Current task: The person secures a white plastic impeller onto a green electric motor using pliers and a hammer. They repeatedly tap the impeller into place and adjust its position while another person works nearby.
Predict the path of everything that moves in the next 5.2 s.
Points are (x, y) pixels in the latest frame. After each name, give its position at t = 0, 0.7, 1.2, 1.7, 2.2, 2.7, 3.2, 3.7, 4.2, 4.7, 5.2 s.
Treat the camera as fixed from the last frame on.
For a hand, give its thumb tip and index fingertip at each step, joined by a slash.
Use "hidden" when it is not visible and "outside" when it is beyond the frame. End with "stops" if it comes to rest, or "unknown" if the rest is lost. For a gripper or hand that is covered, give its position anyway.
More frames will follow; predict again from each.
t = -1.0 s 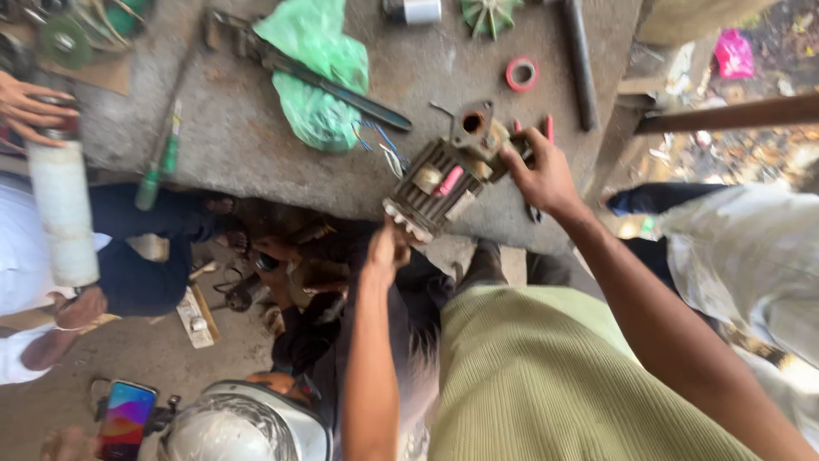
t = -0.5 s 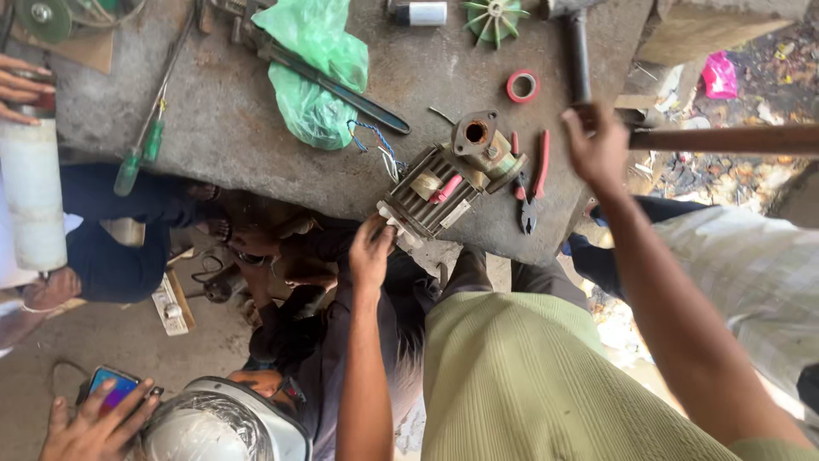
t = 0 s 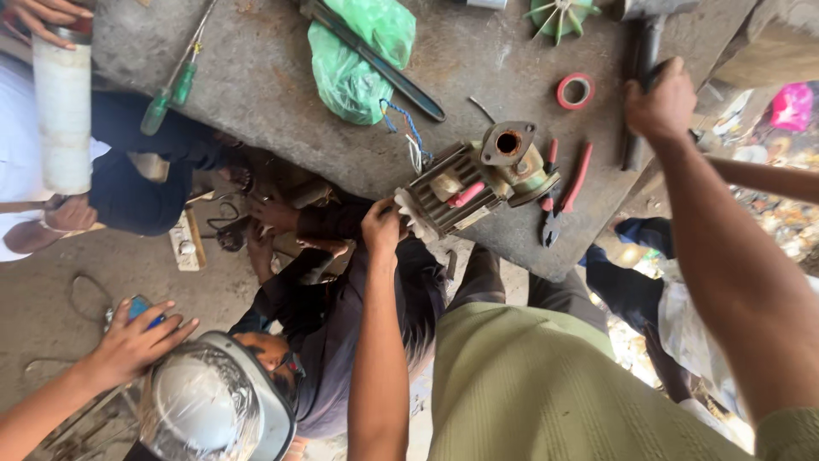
green electric pump motor with white impeller: (471, 186) (453, 190) (469, 179) (461, 181) (449, 193) (438, 196) (446, 185) (457, 178) (459, 174) (462, 172) (469, 166)
steel hammer: (646, 67) (614, 140) (633, 102) (628, 101) (802, 81) (690, 103) (631, 92) (632, 94) (622, 98) stops
left hand: (397, 203)/(398, 200) (383, 218)/(404, 208) (395, 220)/(412, 213) (387, 200)/(410, 229) (380, 216)/(399, 215) (373, 227)/(391, 224) (385, 217)/(396, 230) (400, 215)/(416, 238) (389, 199)/(388, 195) (395, 207)/(419, 229) (420, 207)/(423, 233)
right hand: (624, 75)/(662, 60) (574, 170)/(589, 159) (600, 128)/(609, 120) (600, 120)/(609, 119) (743, 89)/(769, 75) (646, 139)/(660, 128) (597, 120)/(617, 118) (595, 127)/(614, 98) (493, 167)/(508, 116) (500, 155)/(513, 105) (503, 160)/(537, 95)

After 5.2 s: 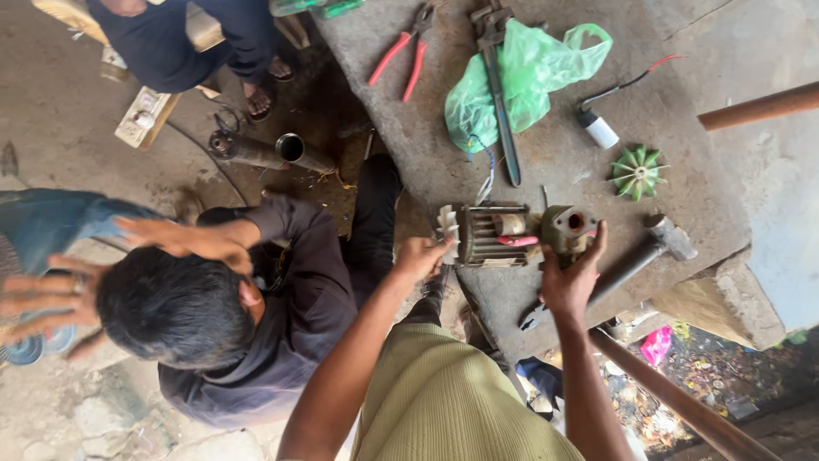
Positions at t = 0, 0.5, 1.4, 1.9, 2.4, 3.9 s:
green electric pump motor with white impeller: (518, 236) (561, 234) (558, 232) (557, 231) (557, 232) (557, 224)
left hand: (452, 240)/(439, 261) (506, 264)/(500, 285) (500, 238)/(491, 234) (501, 226)/(494, 227) (496, 235)/(483, 219) (468, 254)/(469, 250)
right hand: (547, 248)/(605, 222) (595, 238)/(639, 192) (565, 255)/(608, 245) (521, 259)/(576, 248) (521, 259)/(576, 248) (502, 251)/(575, 243)

